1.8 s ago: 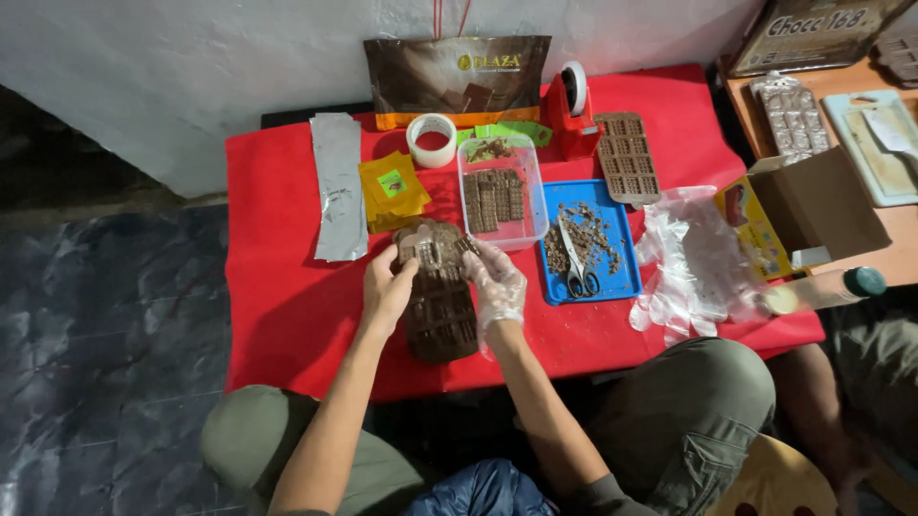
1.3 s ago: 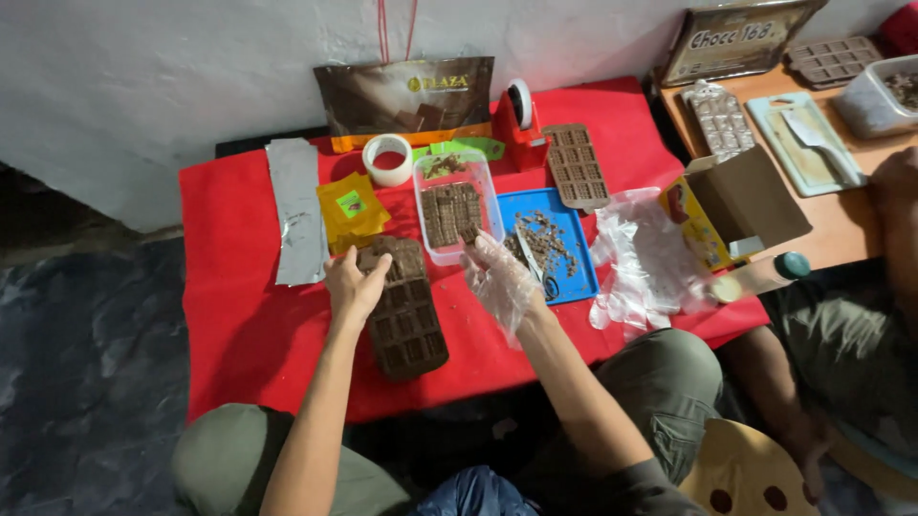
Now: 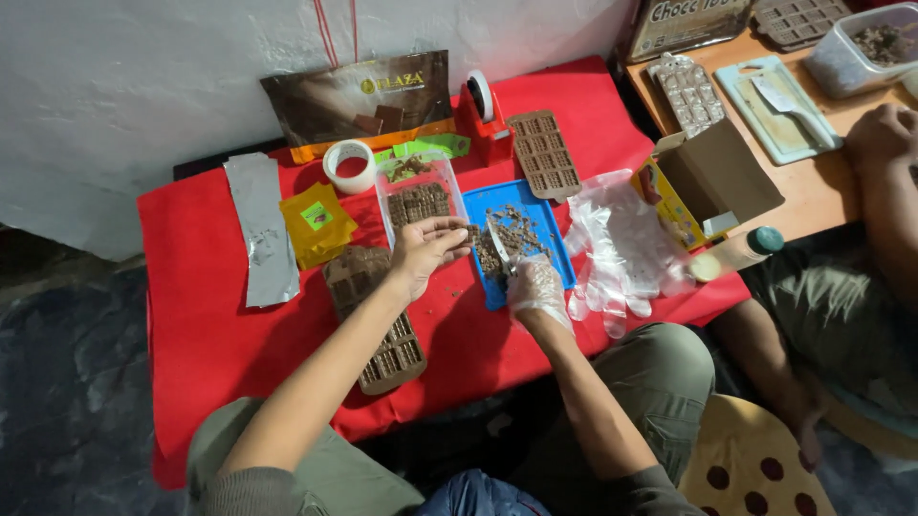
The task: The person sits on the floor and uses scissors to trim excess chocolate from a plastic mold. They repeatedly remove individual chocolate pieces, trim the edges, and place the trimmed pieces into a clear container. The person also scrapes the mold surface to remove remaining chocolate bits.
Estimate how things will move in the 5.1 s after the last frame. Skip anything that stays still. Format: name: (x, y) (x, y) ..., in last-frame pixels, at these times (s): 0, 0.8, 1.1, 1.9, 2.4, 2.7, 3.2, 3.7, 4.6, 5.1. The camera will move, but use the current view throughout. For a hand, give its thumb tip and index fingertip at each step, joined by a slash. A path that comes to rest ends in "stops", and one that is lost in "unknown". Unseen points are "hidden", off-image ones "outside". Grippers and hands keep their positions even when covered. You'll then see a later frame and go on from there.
small chocolate piece: (470, 232) (471, 227) (485, 224) stops
left hand: (467, 233)/(463, 223) (473, 219)/(469, 211) (484, 216)/(479, 209) (485, 220)/(481, 212) (484, 214)/(482, 206) stops
right hand: (507, 281)/(508, 267) (503, 283)/(507, 262) (496, 281)/(502, 266) stops

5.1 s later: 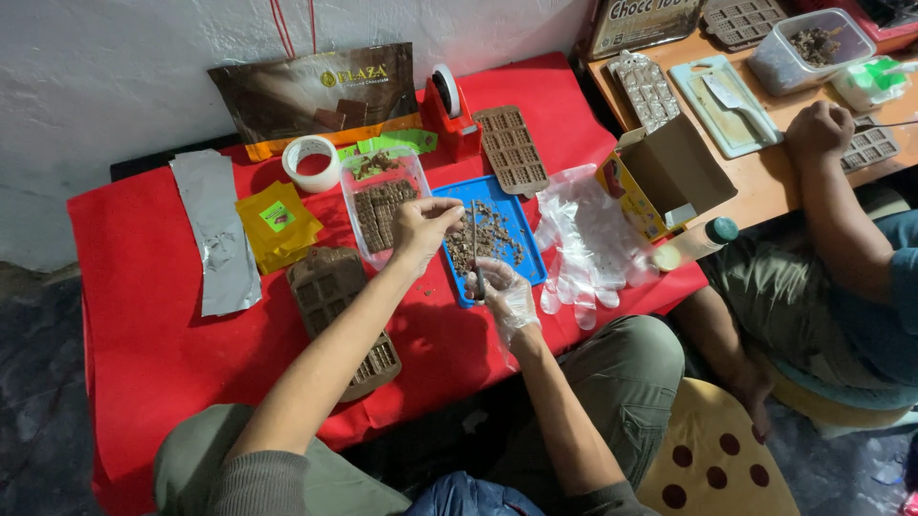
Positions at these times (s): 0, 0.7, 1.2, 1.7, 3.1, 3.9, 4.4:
brown silicone chocolate mold: (340, 320) (340, 320) (340, 320) (340, 320) (322, 322) stops
left hand: (462, 207)/(458, 201) (470, 213)/(468, 203) (455, 211)/(454, 201) (281, 288)/(259, 275) (285, 284)/(280, 278) (282, 288)/(278, 290) (292, 270)/(283, 273)
right hand: (467, 277)/(473, 263) (483, 267)/(486, 258) (483, 267)/(486, 255) (485, 273)/(496, 259) (358, 304)/(349, 290) (304, 294)/(316, 265) (300, 299)/(317, 265)

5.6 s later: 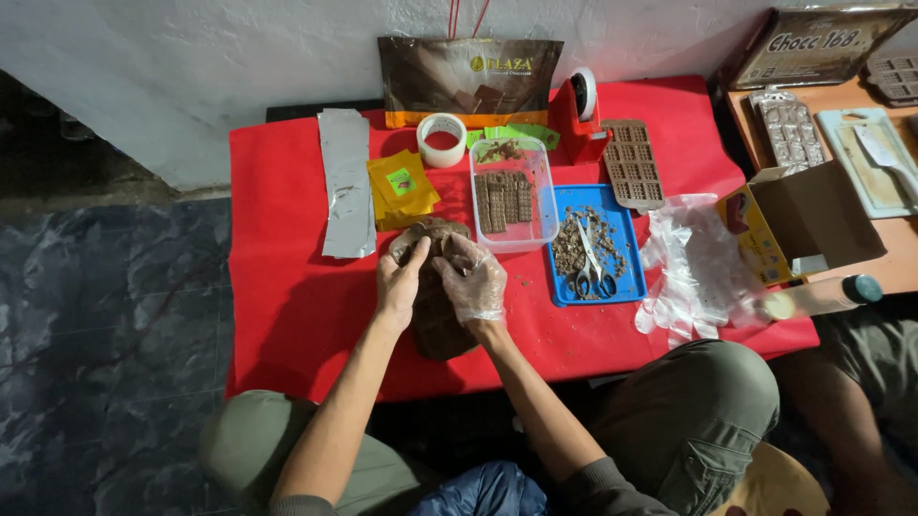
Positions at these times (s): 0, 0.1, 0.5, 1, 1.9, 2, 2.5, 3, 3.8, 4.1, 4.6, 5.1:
black-handled scissors: (590, 265) (590, 265) (590, 265) (590, 265) (590, 265) (590, 265) (590, 265) (590, 265) (604, 260) (607, 270) (608, 260) (602, 269)
small chocolate piece: hidden hidden hidden hidden (464, 246) (470, 248) (498, 245) (540, 253) (547, 236) (556, 230) (582, 213) (589, 216)
left hand: (432, 234)/(426, 234) (431, 236)/(426, 237) (431, 239)/(426, 241) (432, 238)/(427, 240) (425, 238)/(415, 242) (422, 236)/(407, 238) (445, 241)/(411, 222) (539, 243)/(534, 235) (553, 229)/(543, 220) (561, 221)/(552, 213) (590, 204)/(580, 198) (596, 209)/(587, 201)
right hand: (435, 260)/(456, 231) (434, 259)/(455, 231) (433, 260)/(453, 232) (434, 257)/(454, 230) (455, 250)/(461, 233) (458, 251)/(464, 233) (491, 253)/(509, 224) (540, 265)/(557, 222) (600, 281)/(612, 266) (614, 273)/(621, 254) (591, 277)/(604, 258) (591, 282)/(599, 263)

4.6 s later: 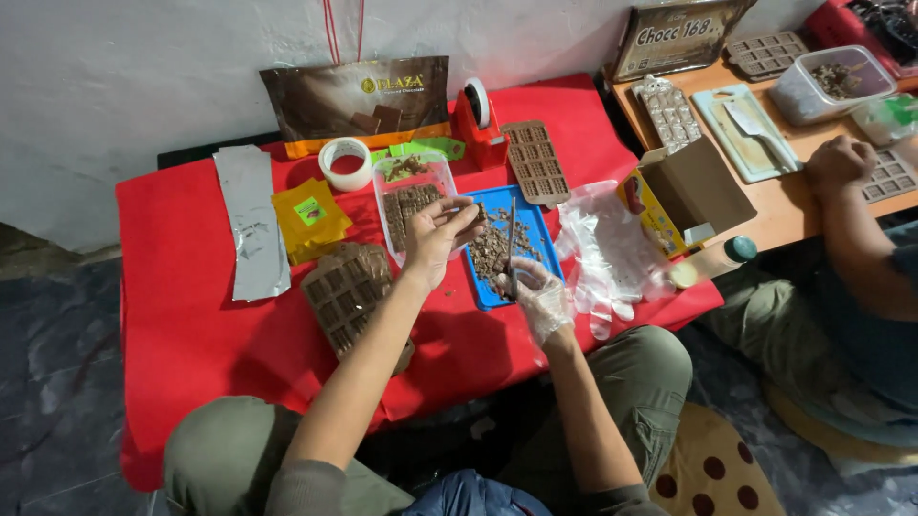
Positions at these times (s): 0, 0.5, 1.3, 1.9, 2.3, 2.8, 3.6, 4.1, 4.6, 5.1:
black-handled scissors: (511, 258) (504, 267) (500, 269) (510, 263) (499, 271) (497, 271) (498, 271) (500, 269) (509, 263) (499, 268)
right hand: (495, 277)/(506, 256) (492, 282)/(500, 262) (488, 288)/(495, 268) (498, 277)/(505, 262) (491, 288)/(497, 271) stops

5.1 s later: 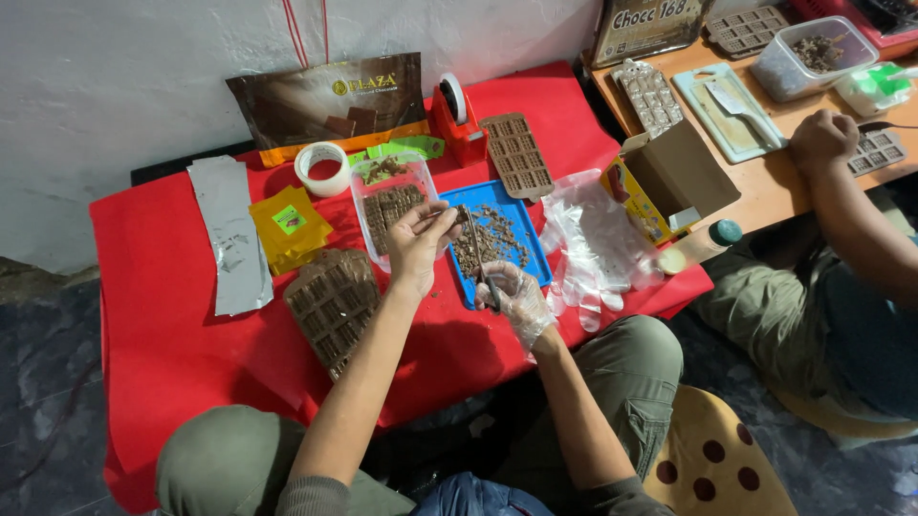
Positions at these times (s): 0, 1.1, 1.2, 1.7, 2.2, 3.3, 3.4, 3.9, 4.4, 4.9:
small chocolate piece: (458, 218) (458, 224) (459, 225) (466, 228) (465, 222) (466, 222) (464, 220) (462, 214) (469, 222) (476, 230)
left hand: (455, 209)/(445, 204) (461, 217)/(451, 210) (463, 218)/(453, 211) (472, 223)/(463, 216) (465, 220)/(460, 208) (466, 222)/(460, 208) (463, 219)/(458, 206) (460, 213)/(451, 202) (469, 219)/(460, 204) (480, 227)/(473, 213)

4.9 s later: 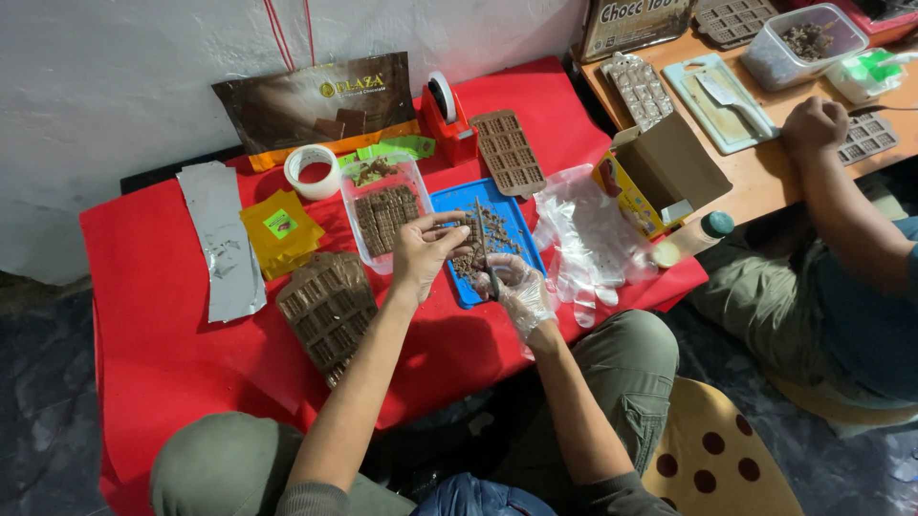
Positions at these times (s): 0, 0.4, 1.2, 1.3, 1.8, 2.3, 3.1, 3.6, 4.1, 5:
black-handled scissors: (486, 259) (483, 262) (485, 265) (483, 266) (482, 269) (468, 272) (453, 287) stops
small chocolate piece: (466, 229) (460, 223) (431, 244) (421, 255) (367, 275) (340, 274) (384, 229) (391, 213) (392, 211) (378, 233)
left hand: (470, 227)/(462, 213) (463, 220)/(454, 207) (428, 244)/(422, 232) (419, 255)/(413, 241) (367, 280)/(359, 263) (338, 281)/(331, 267) (335, 281)/(328, 267) (312, 314)/(275, 292) (321, 317)/(280, 294) (301, 302)/(269, 285)
right hand: (475, 280)/(483, 261) (474, 279)/(479, 263) (492, 283)/(500, 265) (492, 285)/(497, 268) (492, 290)/(496, 274) (473, 272)/(480, 259) (380, 244)/(374, 224) (406, 221)/(400, 223) (410, 222)/(408, 217) (354, 306)/(353, 299)

